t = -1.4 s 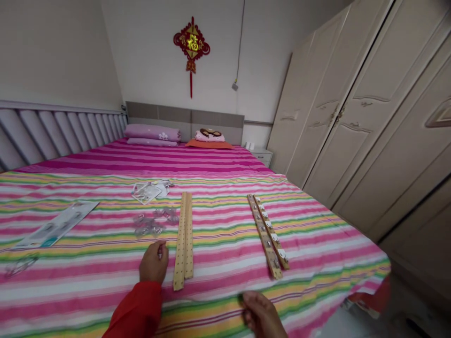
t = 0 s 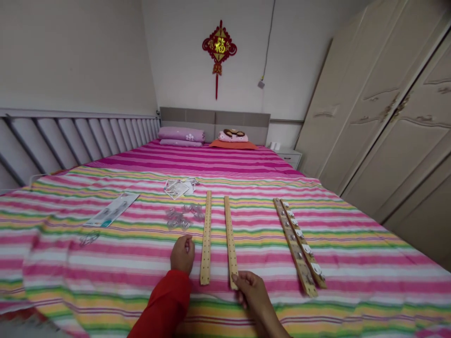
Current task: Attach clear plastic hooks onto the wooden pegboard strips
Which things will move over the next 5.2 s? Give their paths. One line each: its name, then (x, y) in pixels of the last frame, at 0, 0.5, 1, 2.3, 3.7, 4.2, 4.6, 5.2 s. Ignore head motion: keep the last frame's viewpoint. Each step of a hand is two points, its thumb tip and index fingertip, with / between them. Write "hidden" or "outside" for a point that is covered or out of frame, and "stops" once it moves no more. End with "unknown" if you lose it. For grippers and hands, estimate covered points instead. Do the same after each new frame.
clear plastic hook: hidden (184, 226) (187, 228) (242, 293) (239, 270) (235, 270) stops
left hand: (190, 240)/(192, 237) (183, 228)/(180, 233) (185, 232)/(183, 234) (231, 301)/(237, 306) (230, 272)/(230, 282) (236, 264)/(232, 271) (238, 263)/(232, 274) (236, 263)/(232, 276)
right hand: (232, 272)/(233, 280) (245, 272)/(244, 287) (246, 275)/(245, 289) (250, 282)/(248, 293) (240, 258)/(242, 265) stops

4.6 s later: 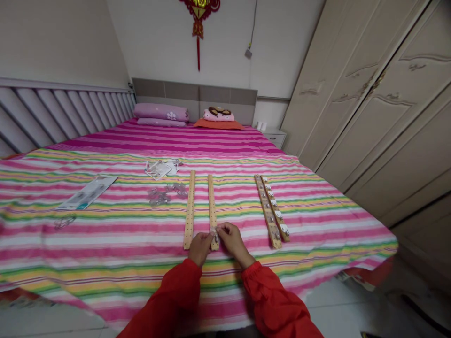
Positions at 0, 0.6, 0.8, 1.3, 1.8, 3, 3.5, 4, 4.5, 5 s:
left hand: (217, 230)/(212, 240) (216, 230)/(212, 241) (217, 230)/(214, 242) (218, 228)/(213, 241) (214, 229)/(213, 242) (212, 226)/(217, 241) (215, 236)/(215, 240) (217, 244)/(217, 253) (154, 205)/(147, 204) (155, 211)/(150, 207)

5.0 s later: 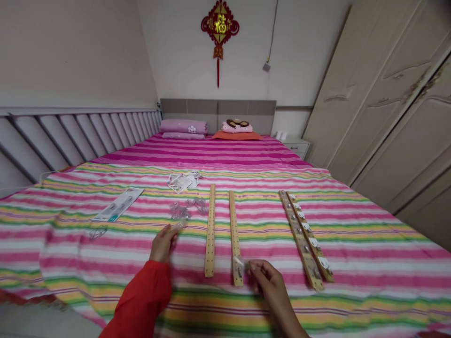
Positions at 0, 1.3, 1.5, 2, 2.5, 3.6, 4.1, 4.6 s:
clear plastic hook: (180, 226) (240, 262) (241, 260) (242, 260) (243, 254) (237, 248) stops
left hand: (177, 228)/(173, 223) (233, 259)/(230, 265) (237, 263)/(233, 263) (237, 260)/(235, 262) (248, 243)/(243, 245) (237, 238)/(231, 241) unknown
right hand: (252, 263)/(249, 266) (250, 252)/(249, 259) (250, 253)/(247, 261) (250, 258)/(246, 254) (249, 253)/(246, 253) (242, 246)/(243, 248) (242, 247)/(242, 248) (240, 248)/(243, 249)

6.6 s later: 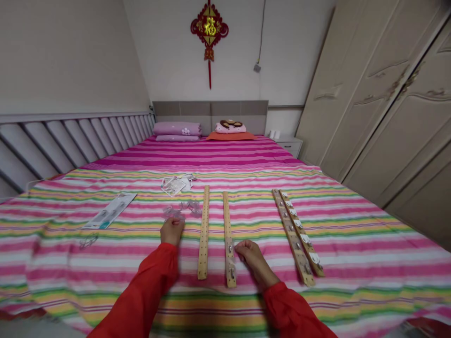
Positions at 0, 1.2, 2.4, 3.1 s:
clear plastic hook: hidden (184, 225) (231, 247) (228, 242)

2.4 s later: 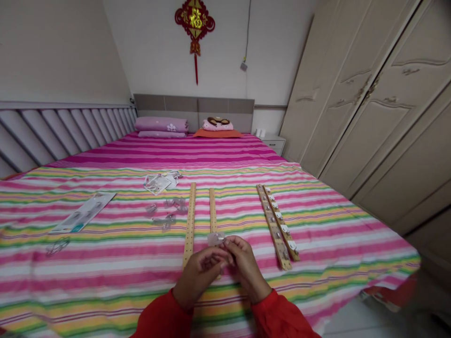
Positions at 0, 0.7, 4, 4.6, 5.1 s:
clear plastic hook: (216, 240) (213, 236) (214, 226) stops
left hand: (225, 260)/(225, 255) (213, 235)/(209, 238) (203, 214)/(201, 217) (167, 211)/(166, 212) (165, 209)/(162, 210)
right hand: (225, 239)/(224, 243) (221, 239)/(219, 243) (219, 227)/(223, 228) stops

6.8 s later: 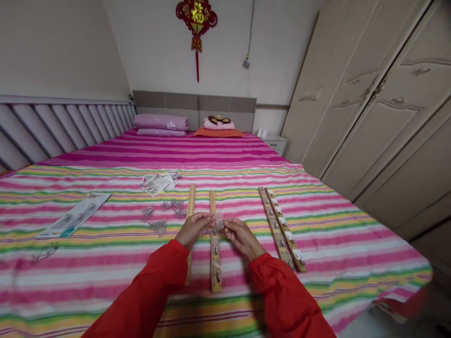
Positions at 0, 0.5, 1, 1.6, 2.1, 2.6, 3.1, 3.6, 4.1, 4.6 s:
wooden pegboard strip: (214, 239) (214, 239) (214, 239) (214, 239) (214, 239) (214, 239) (213, 240) (216, 258) (220, 268) (220, 268)
clear plastic hook: (218, 225) (214, 216) (214, 215) (214, 214) (213, 214) (213, 214) (214, 230) stops
left hand: (215, 219)/(213, 216) (214, 214)/(209, 214) (211, 216)/(210, 215) (211, 218)/(210, 215) (211, 218)/(214, 213) (212, 219)/(215, 215) (214, 219)/(214, 221) (215, 233)/(214, 237) (196, 238)/(197, 235) (163, 232)/(158, 232)
right hand: (222, 223)/(225, 224) (217, 216)/(219, 216) (217, 217)/(219, 218) (216, 218)/(219, 218) (216, 218)/(211, 212) (214, 218)/(209, 214) (216, 218)/(215, 222) (219, 231)/(222, 243) (221, 241)/(219, 249) (221, 240)/(219, 241)

